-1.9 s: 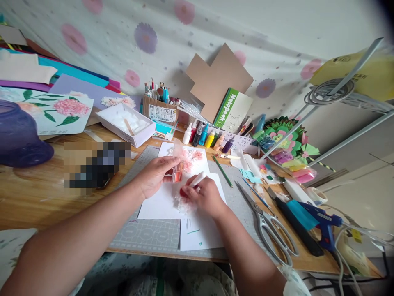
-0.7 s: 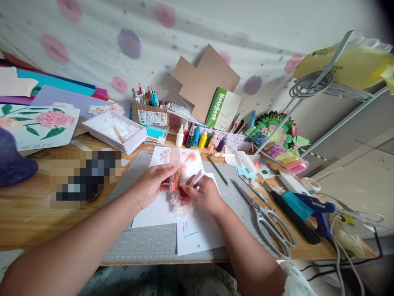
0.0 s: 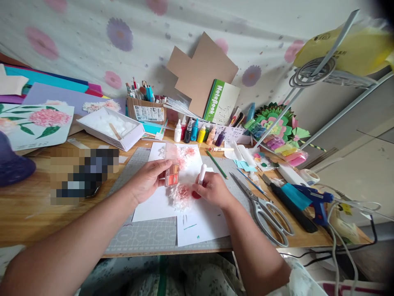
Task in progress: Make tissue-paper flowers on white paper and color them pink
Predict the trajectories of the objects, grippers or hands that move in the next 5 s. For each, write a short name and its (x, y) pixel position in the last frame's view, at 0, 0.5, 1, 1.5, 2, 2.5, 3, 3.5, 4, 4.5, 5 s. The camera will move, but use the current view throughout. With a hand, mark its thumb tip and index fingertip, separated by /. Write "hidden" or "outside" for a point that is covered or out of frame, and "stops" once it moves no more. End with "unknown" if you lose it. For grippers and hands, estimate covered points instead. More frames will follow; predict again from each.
white-handled makeup brush: (201, 178) (192, 181) (185, 190) (195, 175) (201, 172) (199, 173) (202, 170) (210, 169) (194, 179) (187, 177) (195, 174)
small clear blush palette: (172, 174) (171, 178) (165, 172) (164, 173) (167, 176) (169, 176) (169, 176) (169, 174) (173, 177) (169, 171) (171, 173)
left hand: (174, 163)/(179, 165) (176, 166)/(181, 167) (167, 159)/(173, 162) (167, 159)/(174, 162) (172, 163)/(179, 167) (172, 162)/(178, 166) (173, 163)/(179, 165) (169, 162)/(177, 163) (174, 165)/(181, 163) (168, 159)/(173, 159) (172, 162)/(177, 163)
right hand: (195, 184)/(197, 190) (184, 184)/(185, 191) (176, 195)/(178, 204) (182, 179)/(181, 185) (187, 174)/(186, 180) (187, 175)/(186, 182) (193, 175)/(192, 181) (199, 170)/(201, 177) (188, 179)/(187, 185) (183, 178)/(182, 183) (192, 177)/(193, 182)

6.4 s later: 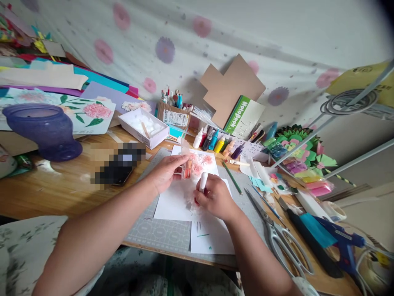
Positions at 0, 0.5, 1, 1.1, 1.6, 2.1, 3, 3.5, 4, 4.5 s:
white-handled makeup brush: (202, 187) (212, 181) (206, 184) (210, 185) (204, 183) (205, 181) (230, 221) (229, 221) (221, 221) (217, 221)
small clear blush palette: (185, 169) (190, 177) (189, 181) (186, 178) (182, 174) (182, 174) (192, 178) (198, 181) stops
left hand: (190, 156)/(193, 159) (194, 164)/(200, 168) (198, 168)/(200, 174) (197, 165)/(197, 171) (190, 159)/(190, 168) (190, 158)/(189, 166) (194, 163)/(197, 167) (199, 162)/(205, 172) stops
right hand: (194, 192)/(195, 198) (201, 181)/(202, 186) (200, 188)/(200, 194) (199, 189)/(198, 194) (195, 190)/(197, 196) (196, 189)/(197, 195) (222, 213)/(213, 206) (219, 217)/(217, 200) (211, 215)/(210, 205) (210, 215)/(207, 202)

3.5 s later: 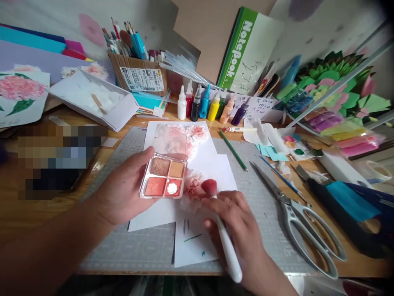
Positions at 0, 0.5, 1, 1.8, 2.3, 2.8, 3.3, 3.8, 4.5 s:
white-handled makeup brush: (223, 232) (211, 228) (207, 225) (205, 227) (223, 185) (209, 180) (212, 167) (206, 167) (202, 175)
small clear blush palette: (164, 177) (161, 172) (161, 174) (163, 167) (162, 170) (157, 165) (166, 176) (169, 181) (177, 188)
left hand: (158, 146)/(182, 156) (155, 145)/(182, 157) (156, 147)/(178, 160) (156, 142)/(175, 144) (158, 151)/(176, 147) (156, 148)/(168, 148) (161, 158)/(181, 153) (167, 166)/(185, 159) (177, 179)/(190, 163)
right hand: (210, 219)/(200, 202) (197, 218)/(195, 205) (198, 215)/(191, 200) (194, 222)/(187, 203) (207, 187)/(202, 197) (192, 186)/(189, 198) (189, 168)/(186, 177) (188, 172)/(188, 181) (192, 179)/(193, 191)

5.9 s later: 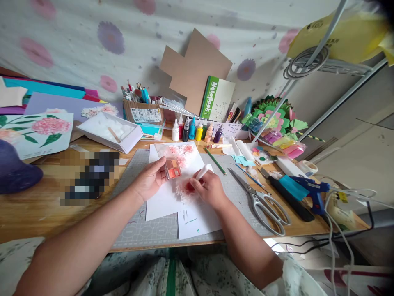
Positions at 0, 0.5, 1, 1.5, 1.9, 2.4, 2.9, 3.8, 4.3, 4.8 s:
white-handled makeup brush: (198, 178) (203, 179) (200, 181) (196, 180) (210, 173) (204, 167) (211, 165) (223, 160) (231, 155) (231, 158)
small clear blush palette: (173, 169) (168, 168) (169, 168) (169, 170) (172, 173) (170, 167) (174, 173) (218, 157) hidden hidden
left hand: (167, 158)/(173, 158) (161, 155)/(170, 155) (161, 156)/(172, 155) (162, 158)/(173, 157) (168, 161)/(177, 159) (165, 157)/(174, 155) (165, 162)/(176, 156) (167, 159)/(174, 163) (164, 159)/(165, 164) (147, 155)/(146, 159)
right hand: (194, 177)/(195, 183) (193, 179)/(194, 186) (191, 180)/(190, 188) (191, 178)/(190, 182) (199, 171)/(197, 173) (193, 170)/(193, 175) (202, 158)/(197, 155) (216, 158)/(216, 159) (233, 153)/(230, 155) (231, 157)/(227, 150)

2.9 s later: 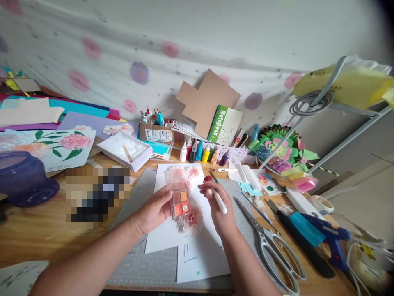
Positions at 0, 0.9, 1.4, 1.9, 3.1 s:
white-handled makeup brush: (217, 197) (230, 188) (238, 181) (237, 185) (233, 182)
small clear blush palette: (180, 202) (225, 185) hidden hidden hidden
white sheet with pink tissue flowers: (182, 205) (182, 205) (182, 205) (182, 205) (175, 196)
left hand: (174, 190)/(184, 183) (176, 187)/(181, 188) (172, 186)/(172, 189) (157, 180)/(155, 183) (88, 214)/(100, 202)
right hand: (209, 190)/(205, 184) (222, 186)/(222, 187) (240, 181)/(237, 181) (238, 185)/(234, 176) (196, 188)/(197, 192)

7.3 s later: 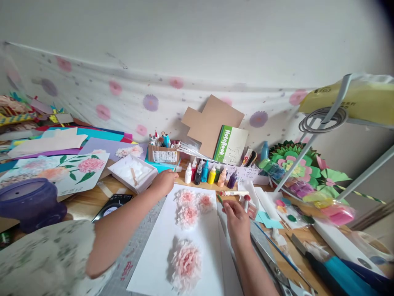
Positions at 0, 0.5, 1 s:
left hand: (176, 179)/(178, 182) (179, 175)/(181, 177) (158, 251)/(153, 258)
right hand: (225, 201)/(223, 202) (225, 200)/(223, 202) (179, 270)/(171, 276)

